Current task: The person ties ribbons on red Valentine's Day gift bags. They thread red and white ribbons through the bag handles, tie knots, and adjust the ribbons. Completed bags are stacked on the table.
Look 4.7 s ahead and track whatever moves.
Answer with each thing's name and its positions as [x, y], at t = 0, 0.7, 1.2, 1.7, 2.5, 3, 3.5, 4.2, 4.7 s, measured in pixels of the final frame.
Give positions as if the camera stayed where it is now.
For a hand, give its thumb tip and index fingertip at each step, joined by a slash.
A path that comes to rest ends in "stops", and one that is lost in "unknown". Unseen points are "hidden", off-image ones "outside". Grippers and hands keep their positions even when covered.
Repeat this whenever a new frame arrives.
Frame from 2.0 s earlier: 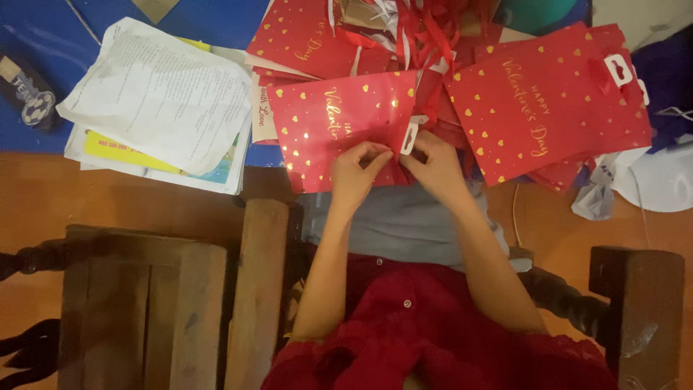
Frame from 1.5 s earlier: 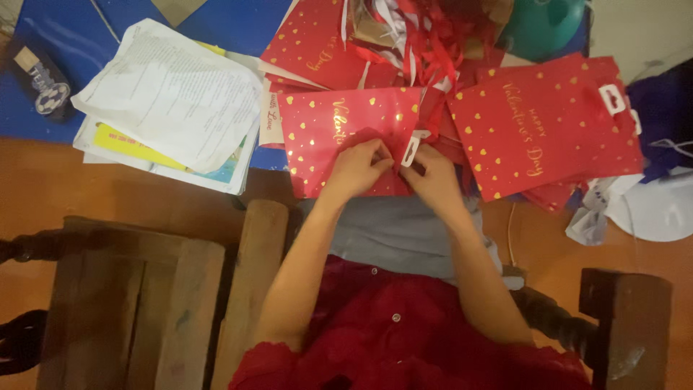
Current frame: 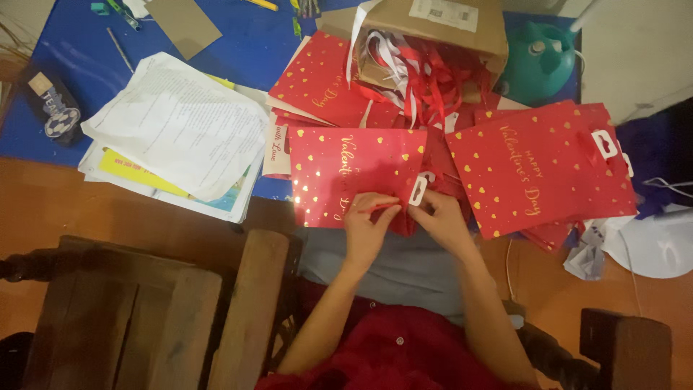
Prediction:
red ribbon: [383, 205] [378, 204] [360, 204] [365, 214] [358, 209] [368, 206] [368, 228] [357, 227] [382, 222]
left hand: [397, 208]/[393, 199] [392, 201]/[390, 195] [374, 194]/[374, 195] [377, 202]/[378, 203] [373, 197]/[376, 197] [369, 199]/[377, 198] [369, 225]/[374, 220] [326, 197]/[334, 194] [389, 185]/[390, 179]
right hand: [410, 209]/[409, 197] [407, 206]/[406, 192] [405, 207]/[410, 202] [405, 211]/[407, 203] [404, 212]/[406, 205] [401, 218]/[403, 195] [405, 194]/[409, 196] [406, 193]/[410, 191] [406, 201]/[412, 179]

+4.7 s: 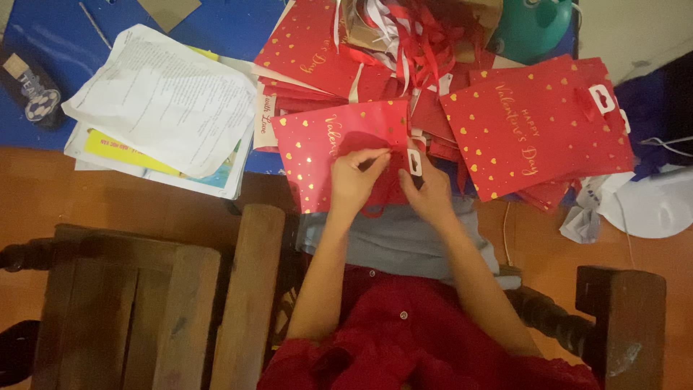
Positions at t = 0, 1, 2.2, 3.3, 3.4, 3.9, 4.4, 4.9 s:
red Valentine's Day gift bag: [343, 155] [345, 168] [348, 169] stops
red ribbon: [379, 195] [375, 211] [385, 197] [391, 180] [391, 180] [388, 174] [401, 172] [424, 173]
left hand: [385, 157]/[386, 150] [391, 163]/[384, 166] [388, 169]/[389, 171] [388, 168]/[385, 173] [386, 165]/[384, 170] [384, 176]/[388, 170] [393, 183]/[388, 177] [382, 167]/[381, 171]
right hand: [403, 173]/[407, 150] [400, 165]/[399, 157] [412, 156]/[411, 152] [430, 149]/[435, 147] [424, 150]/[431, 144] [400, 166]/[400, 154] [423, 152]/[423, 150] [407, 162]/[416, 152]

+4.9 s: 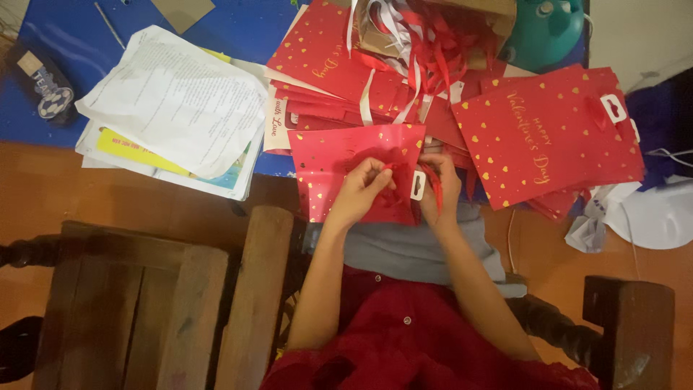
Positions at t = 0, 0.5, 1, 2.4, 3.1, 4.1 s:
red Valentine's Day gift bag: [357, 174] [357, 175] [357, 175] [357, 175] [360, 172] [371, 170]
red ribbon: [431, 179] [439, 184] [432, 184] [432, 191] [448, 182] [422, 172]
left hand: [389, 172]/[388, 175] [399, 182]/[395, 183] [400, 186]/[394, 183] [398, 178]/[392, 178] [417, 209]/[405, 168] [404, 207]/[402, 191]
right hand: [414, 167]/[423, 158] [428, 161]/[429, 155] [421, 167]/[429, 156] [431, 160]/[430, 159] [446, 162]/[441, 158] [414, 216]/[404, 199]

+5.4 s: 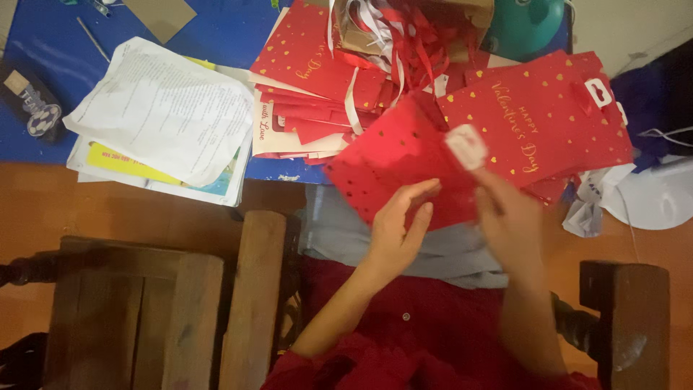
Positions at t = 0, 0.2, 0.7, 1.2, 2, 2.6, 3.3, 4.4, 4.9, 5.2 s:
red Valentine's Day gift bag: [409, 168] [490, 138] [531, 119] [543, 119] stops
red Valentine's Day gift bag: [316, 57] [316, 57] [316, 57] [318, 61] [338, 100] [342, 95] [344, 99] [348, 135] stops
left hand: [428, 203]/[434, 181] [414, 195]/[422, 182] [384, 141]/[391, 126] [358, 104]/[363, 95] [382, 160]/[376, 141] [367, 135]/[374, 121] [408, 153]/[383, 114] [403, 173]/[391, 161] [390, 176]/[387, 173] [389, 172]/[386, 168]
right hand: [478, 193]/[478, 169] [589, 177]/[590, 159] [562, 165]/[575, 145] [519, 161]/[533, 140] [408, 172]/[405, 162] [395, 111]/[406, 82] [409, 170]/[416, 151] [428, 172]/[425, 159] [438, 169]/[444, 153] [435, 165]/[445, 151]

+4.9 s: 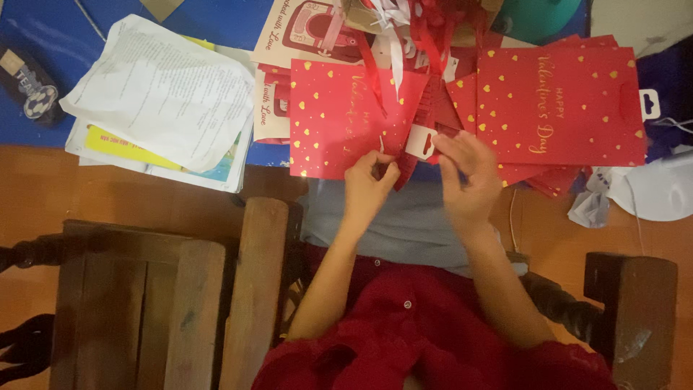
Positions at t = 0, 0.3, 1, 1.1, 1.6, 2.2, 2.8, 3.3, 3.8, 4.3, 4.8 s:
red Valentine's Day gift bag: [355, 120] [356, 120] [355, 123] [357, 123] [354, 134] [346, 136] stops
red ribbon: hidden hidden hidden hidden hidden [389, 163] [388, 163] [376, 156] [354, 155] [369, 167] [354, 167]
left hand: [394, 163]/[391, 161] [394, 160]/[390, 155] [402, 168]/[393, 157] [402, 172]/[393, 161] [399, 176]/[392, 165] [385, 165]/[383, 154] [380, 160]/[378, 159] [391, 164]/[385, 161] [354, 156]/[357, 156] [395, 167]/[393, 161] [371, 168]/[373, 160]
right hand: [444, 157]/[451, 141] [440, 153]/[451, 139] [408, 166]/[409, 162] [409, 166]/[412, 162] [409, 171]/[411, 166] [407, 173]/[408, 167] [405, 170]/[406, 166] [403, 164]/[407, 159] [407, 162]/[413, 157] stops

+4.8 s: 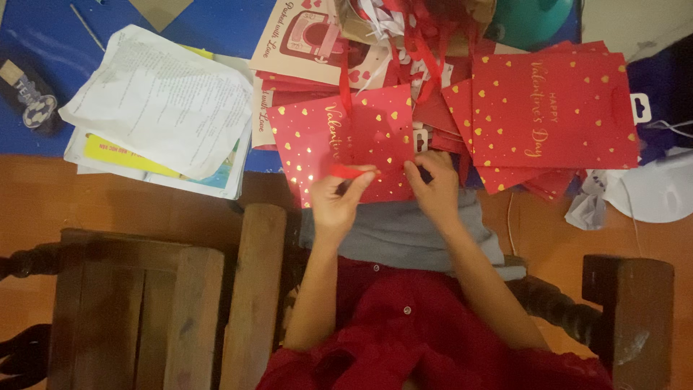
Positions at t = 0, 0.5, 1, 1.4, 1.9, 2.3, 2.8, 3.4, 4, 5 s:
red Valentine's Day gift bag: [345, 146] [347, 145] [349, 151] [348, 151] [345, 153] [345, 160] [349, 161] [350, 161] [350, 165] [353, 167]
red ribbon: [352, 172] [334, 184] [374, 161] [381, 160] [375, 148] [376, 157] [390, 176] [390, 182] [390, 188] [392, 189]
left hand: [369, 173]/[371, 165] [309, 188]/[317, 177] [372, 154]/[378, 150] [385, 145]/[386, 139] [387, 136]/[384, 130] [391, 150]/[387, 145] [399, 150]/[393, 149] [394, 153]/[391, 156] [393, 157]/[390, 161] [396, 164]/[394, 167]
right hand: [406, 164]/[410, 165] [409, 161]/[413, 159] [411, 163]/[416, 145] [411, 163]/[416, 143] [409, 166]/[412, 144] [405, 182]/[401, 168] [411, 157]/[411, 148] [415, 156]/[414, 143] [416, 157]/[414, 152] [419, 160]/[416, 154]

